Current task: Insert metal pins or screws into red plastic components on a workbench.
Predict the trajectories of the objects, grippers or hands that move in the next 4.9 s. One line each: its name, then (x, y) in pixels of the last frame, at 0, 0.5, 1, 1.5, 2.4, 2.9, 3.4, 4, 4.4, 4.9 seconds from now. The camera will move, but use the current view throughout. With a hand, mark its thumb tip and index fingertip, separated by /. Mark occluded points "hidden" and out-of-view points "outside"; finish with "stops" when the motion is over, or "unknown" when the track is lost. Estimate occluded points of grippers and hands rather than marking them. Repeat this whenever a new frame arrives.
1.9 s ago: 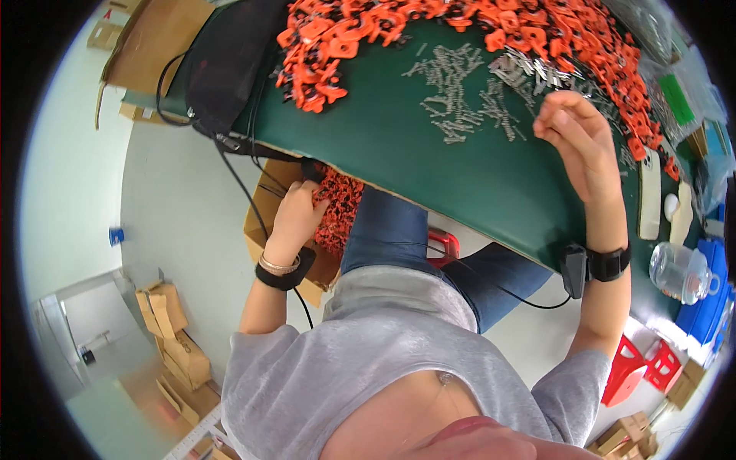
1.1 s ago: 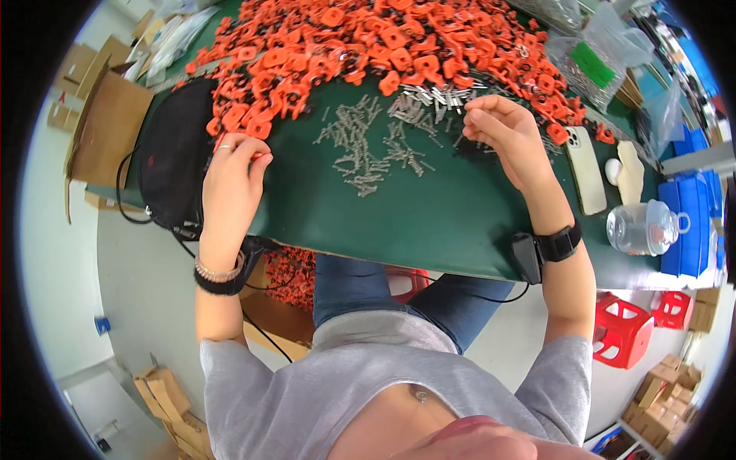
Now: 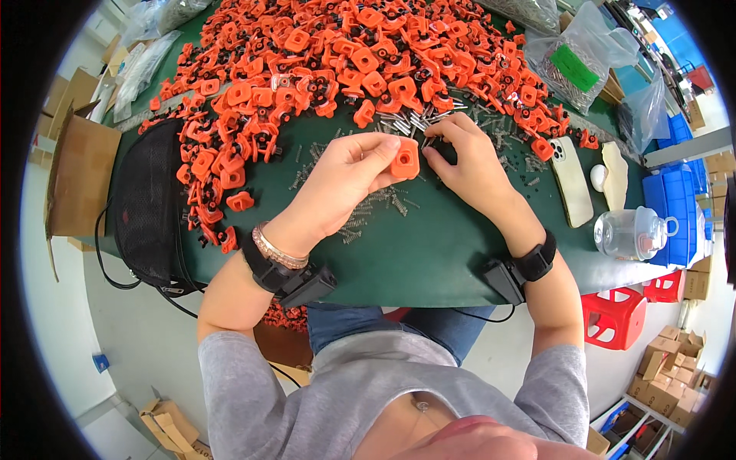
orange plastic component with black stem: (404, 159) (401, 157) (391, 152) (371, 170) (361, 163) (365, 164) (369, 170) (378, 185) (387, 181) (397, 158)
silver metal pin: hidden hidden (448, 148) (438, 156) (417, 174) (410, 182) (417, 186) (416, 185) (425, 181) (413, 184)
left hand: (391, 137)/(412, 145) (394, 141)/(408, 147) (382, 136)/(400, 137) (405, 168)/(387, 175) (403, 155)/(406, 158) (408, 165)/(410, 166) (414, 177)/(421, 161) (414, 199)/(423, 167) (390, 152)/(406, 154) (401, 158)/(407, 155)
right hand: (430, 152)/(433, 138) (440, 152)/(431, 137) (459, 155)/(455, 150) (423, 182)/(429, 173) (425, 186)/(428, 151) (421, 194)/(420, 178) (421, 194)/(419, 157) (425, 195)/(419, 172) (431, 188)/(430, 171) (420, 195)/(407, 176)

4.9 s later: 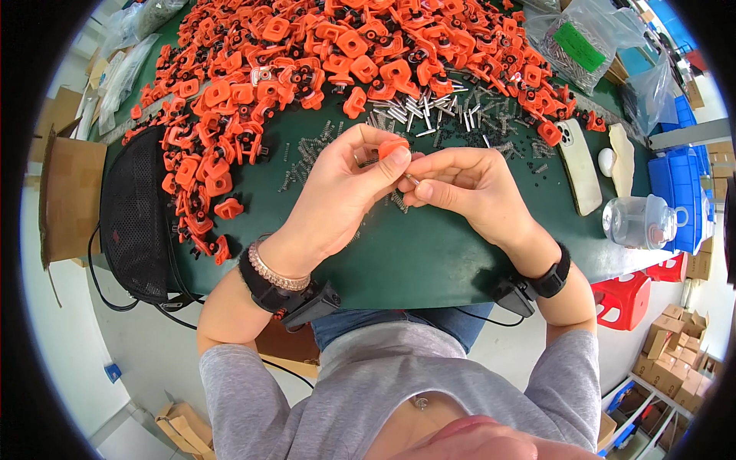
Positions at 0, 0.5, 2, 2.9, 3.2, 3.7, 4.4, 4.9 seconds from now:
orange plastic component with black stem: (393, 151) (406, 145) (433, 160) (472, 119) (471, 118) (470, 120) (478, 157) (476, 162)
silver metal pin: (413, 179) (420, 163) hidden hidden hidden hidden hidden hidden
left hand: (398, 152)/(404, 147) (396, 144)/(410, 131) (423, 175)/(432, 146) (439, 185)/(436, 178) (421, 167)/(417, 161) (417, 166)/(419, 159) (439, 138)/(449, 140) (441, 146)/(450, 144)
right hand: (421, 192)/(405, 170) (427, 173)/(417, 153) (434, 167)/(433, 151) (484, 122)/(471, 110) (480, 120)/(467, 109) (480, 121)/(469, 112) (493, 158)/(475, 142) (497, 167)/(479, 147)

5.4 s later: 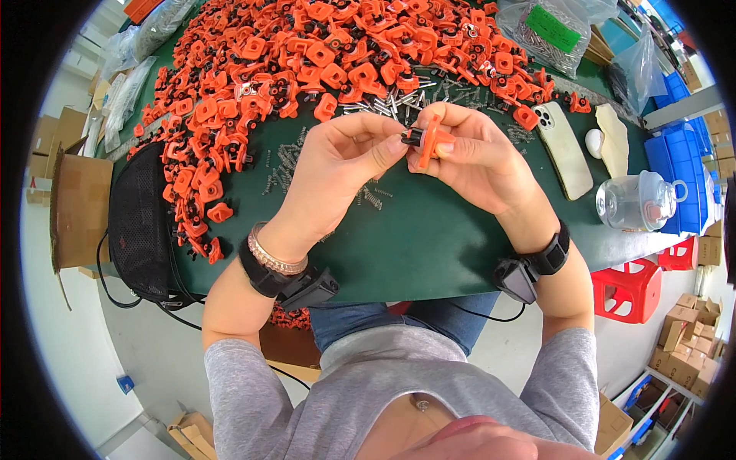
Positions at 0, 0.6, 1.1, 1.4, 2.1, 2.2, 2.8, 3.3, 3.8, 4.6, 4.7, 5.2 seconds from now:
orange plastic component with black stem: (427, 141) (427, 145) (426, 146) (421, 143) (421, 151) (419, 152) (415, 147) (408, 165) (304, 333) hidden hidden hidden
left hand: (398, 143)/(404, 134) (399, 145)/(403, 132) (395, 141)/(399, 128) (393, 139)/(397, 129) (390, 157)/(393, 136) (390, 165)/(390, 142) (394, 157)/(395, 131) (386, 183)/(388, 154) (302, 342)/(295, 332) (257, 284)/(253, 288) (273, 291)/(268, 293) (271, 256)/(282, 258)
right hand: (445, 143)/(425, 128) (447, 148)/(427, 130) (446, 150)/(424, 130) (438, 147)/(425, 129) (434, 152)/(416, 140) (432, 156)/(415, 144) (431, 143)/(409, 138) (430, 157)/(396, 148) (451, 125)/(403, 122) (458, 122)/(414, 118) (447, 123)/(407, 120) (450, 91)/(439, 97)

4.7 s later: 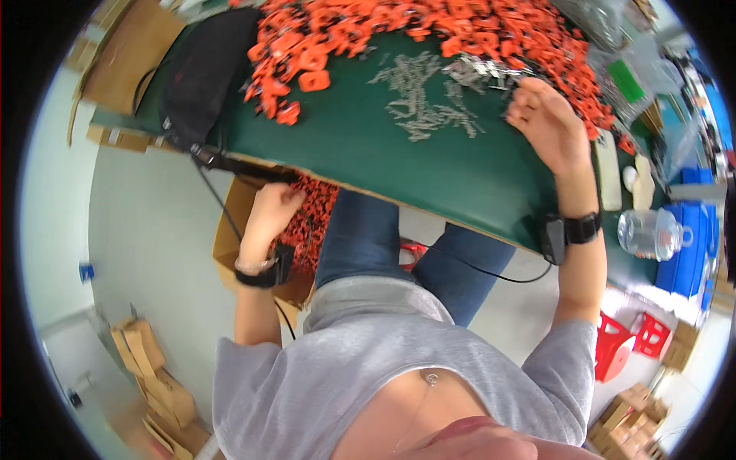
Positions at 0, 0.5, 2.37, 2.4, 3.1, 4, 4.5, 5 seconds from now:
silver metal pin: hidden hidden (527, 109) (527, 108) (534, 108) (525, 115) (524, 119) (517, 120)
left hand: (302, 198)/(293, 200) (387, 117)/(389, 129) (496, 126)/(490, 115) (497, 126)/(491, 113) (506, 107)/(502, 105) (518, 109)/(515, 110) (515, 111)/(515, 109) (514, 115)/(514, 104)
right hand: (551, 97)/(521, 83) (549, 83)/(537, 84) (531, 111)/(530, 109) (533, 110)/(531, 108) (543, 115)/(542, 107) (530, 122)/(526, 112) (526, 124)/(528, 103) (517, 131)/(520, 107)

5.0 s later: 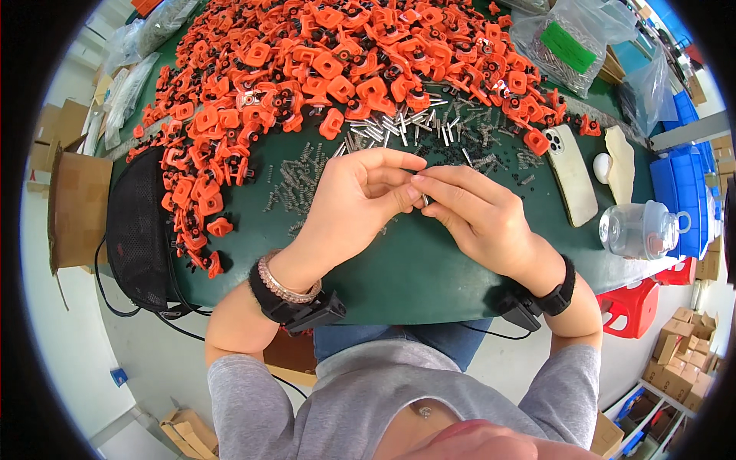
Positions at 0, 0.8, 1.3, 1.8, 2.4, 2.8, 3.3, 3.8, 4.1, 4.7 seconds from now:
orange plastic component with black stem: (331, 123) (350, 119) (361, 117) (420, 174) (426, 177) (433, 184) (452, 172) (455, 184) (452, 198) (445, 195)
silver metal pin: (424, 199) (438, 174) (439, 181) (438, 187) hidden hidden hidden hidden hidden hidden
left hand: (421, 190)/(422, 167) (361, 150)/(357, 130) (349, 135)/(338, 128) (407, 183)/(403, 174) (415, 189)/(418, 173) (422, 193)/(425, 179) (400, 195)/(396, 182) (410, 190)/(406, 184) (416, 185)/(420, 183) (429, 210)/(424, 182)
right hand: (429, 209)/(421, 184) (446, 189)/(437, 173) (445, 186)/(428, 170) (444, 196)/(428, 175) (444, 195)/(441, 182) (444, 186)/(443, 166) (461, 170)/(454, 154) (462, 184)/(449, 167) (459, 196)/(443, 177) (445, 192)/(435, 175)

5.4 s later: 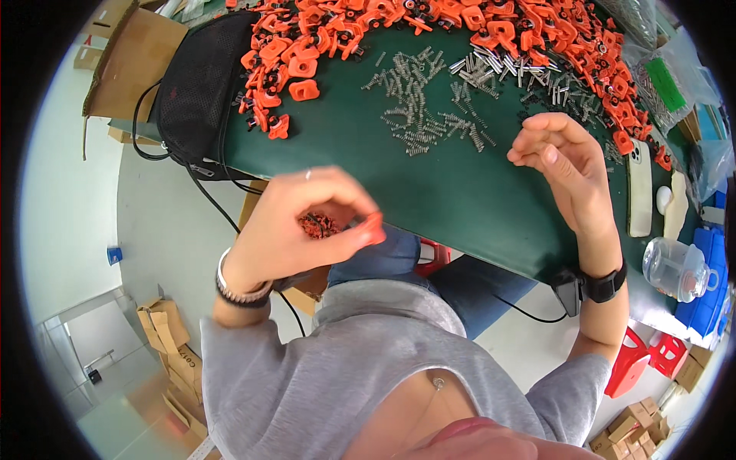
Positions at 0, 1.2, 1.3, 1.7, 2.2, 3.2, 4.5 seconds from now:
silver metal pin: hidden (456, 66) (453, 66) (450, 63) (519, 143) (528, 127) (523, 145)
small coil spring: hidden hidden hidden hidden hidden (512, 124) (517, 143)
left hand: (366, 239)/(372, 213) (452, 71)/(445, 60) (447, 71)/(441, 60) (444, 73)/(431, 65) (511, 132)/(516, 142) (502, 125)/(501, 119) (514, 143)/(516, 129)
right hand: (544, 149)/(524, 120) (520, 140)/(511, 135) (518, 140)/(510, 137) (517, 141)/(510, 135) (523, 153)/(527, 126) (542, 139)/(544, 130) (528, 153)/(530, 130)

